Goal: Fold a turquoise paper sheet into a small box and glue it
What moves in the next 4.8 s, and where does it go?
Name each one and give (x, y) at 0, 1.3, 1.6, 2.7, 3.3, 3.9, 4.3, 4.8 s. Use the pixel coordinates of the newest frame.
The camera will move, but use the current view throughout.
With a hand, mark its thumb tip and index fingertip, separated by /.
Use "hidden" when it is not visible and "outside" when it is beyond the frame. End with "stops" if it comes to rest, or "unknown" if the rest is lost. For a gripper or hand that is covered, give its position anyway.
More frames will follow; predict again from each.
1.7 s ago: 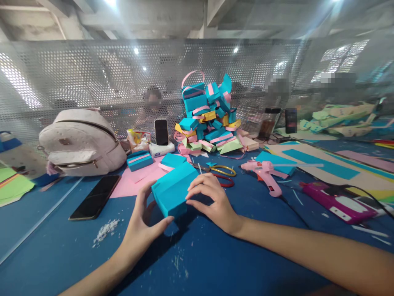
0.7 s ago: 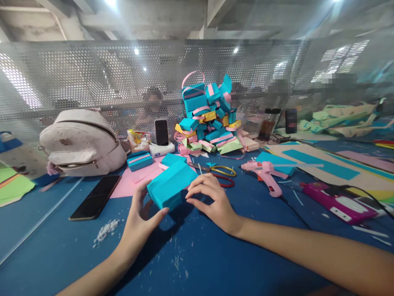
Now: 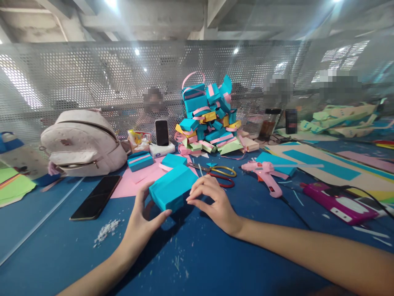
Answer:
turquoise paper box: (172, 188) (177, 195) (179, 197) (185, 201) stops
left hand: (170, 205)/(157, 183) (178, 218)/(164, 186) (180, 219)/(165, 187) (178, 224)/(164, 188) (178, 227)/(164, 190) (176, 225)/(164, 191) stops
right hand: (188, 200)/(189, 202) (181, 215)/(179, 213) (178, 219)/(180, 219) (207, 154)/(206, 158) (198, 163)/(200, 164) (199, 160)/(199, 162) (196, 154)/(201, 161) (200, 156)/(197, 159)

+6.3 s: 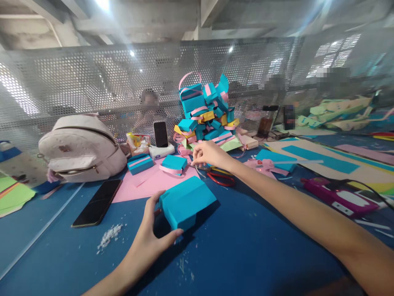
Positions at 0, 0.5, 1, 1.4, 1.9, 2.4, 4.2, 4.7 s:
turquoise paper box: (187, 203) (187, 203) (186, 202) (186, 203) (186, 203) (186, 203) (178, 189) (178, 188)
thin pale paper strip: (200, 171) (199, 169) (197, 167) (199, 157) hidden hidden hidden hidden
left hand: (179, 225)/(165, 192) (179, 224)/(165, 192) (179, 225)/(164, 193) (179, 225)/(165, 192) (178, 224)/(164, 192) (179, 224)/(165, 192) (167, 208)/(156, 188) (167, 207)/(156, 187)
right hand: (191, 164)/(195, 162) (190, 155)/(202, 161) (192, 160)/(194, 162) (209, 146)/(207, 147) (203, 152)/(204, 154) (190, 155)/(183, 158) unknown

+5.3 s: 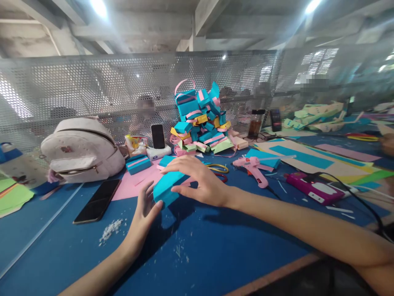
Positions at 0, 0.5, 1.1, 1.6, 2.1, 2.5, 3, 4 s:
turquoise paper box: (169, 187) (175, 188) (175, 185) (171, 182) (174, 189) (172, 193) (169, 202) (175, 194)
left hand: (162, 196)/(156, 182) (169, 204)/(162, 184) (172, 214)/(163, 182) (156, 196)/(160, 190) (149, 192)/(149, 176) (160, 202)/(155, 181) (162, 206)/(162, 194) (168, 218)/(180, 213)
right hand: (169, 192)/(159, 176) (180, 202)/(177, 187) (180, 200)/(178, 188) (189, 179)/(185, 164) (187, 183)/(182, 174) (185, 190)/(180, 191) (178, 215)/(172, 201) (181, 208)/(182, 207)

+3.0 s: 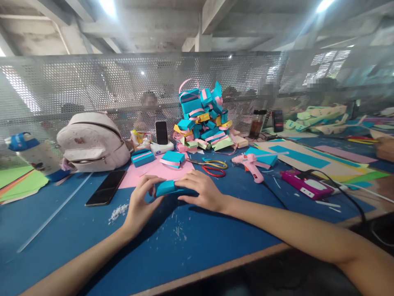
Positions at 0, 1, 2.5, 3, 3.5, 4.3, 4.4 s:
turquoise paper box: (171, 188) (177, 183) (182, 208) (179, 210) (178, 211) (178, 203) (176, 200)
left hand: (165, 192)/(165, 181) (170, 203)/(180, 199) (170, 207)/(167, 210) (163, 210)/(167, 211) (164, 209)/(166, 211) (163, 203)/(166, 206) (164, 203)/(165, 206)
right hand: (179, 199)/(174, 187) (181, 195)/(183, 195) (183, 200)/(178, 195) (176, 201)/(168, 202) (181, 203)/(178, 203) (181, 208)/(185, 201) (176, 218)/(182, 204)

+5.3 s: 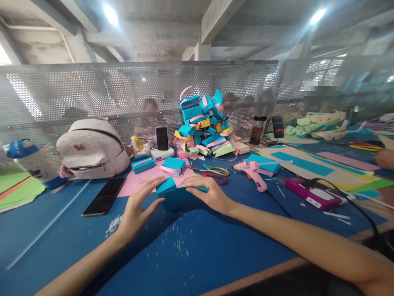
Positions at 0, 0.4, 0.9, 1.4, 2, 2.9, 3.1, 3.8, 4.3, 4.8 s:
turquoise paper box: (177, 193) (179, 197) (180, 196) (186, 194) (177, 182) (181, 188) stops
pink hot glue gun: (251, 172) (251, 172) (251, 172) (252, 171) (218, 177) (206, 190) (205, 191) (205, 189) stops
left hand: (164, 199)/(166, 180) (165, 203)/(169, 186) (165, 202)/(163, 181) (169, 199)/(168, 188) (163, 189)/(163, 180) (167, 193)/(166, 186) stops
right hand: (186, 189)/(178, 190) (186, 193)/(180, 192) (218, 190)/(211, 184) (255, 176)/(257, 178) (216, 185)/(213, 193) (206, 198)/(204, 205) (206, 199)/(205, 207) (206, 198)/(211, 208) (205, 193)/(213, 207) (207, 193)/(213, 207)

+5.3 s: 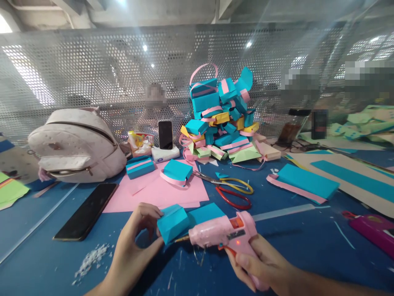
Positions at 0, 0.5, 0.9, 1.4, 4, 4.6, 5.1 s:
turquoise paper box: (184, 221) (183, 221) (182, 221) (180, 217) (177, 215) stops
pink hot glue gun: (231, 235) (233, 233) (234, 232) (234, 229) hidden hidden (247, 229)
left hand: (164, 228)/(161, 221) (162, 227)/(161, 220) (160, 228)/(159, 220) (158, 223)/(155, 217) (156, 220)/(154, 215) stops
right hand: (231, 250)/(236, 267) (234, 246)/(248, 277) (235, 243)/(249, 276) (234, 240)/(249, 273) unknown

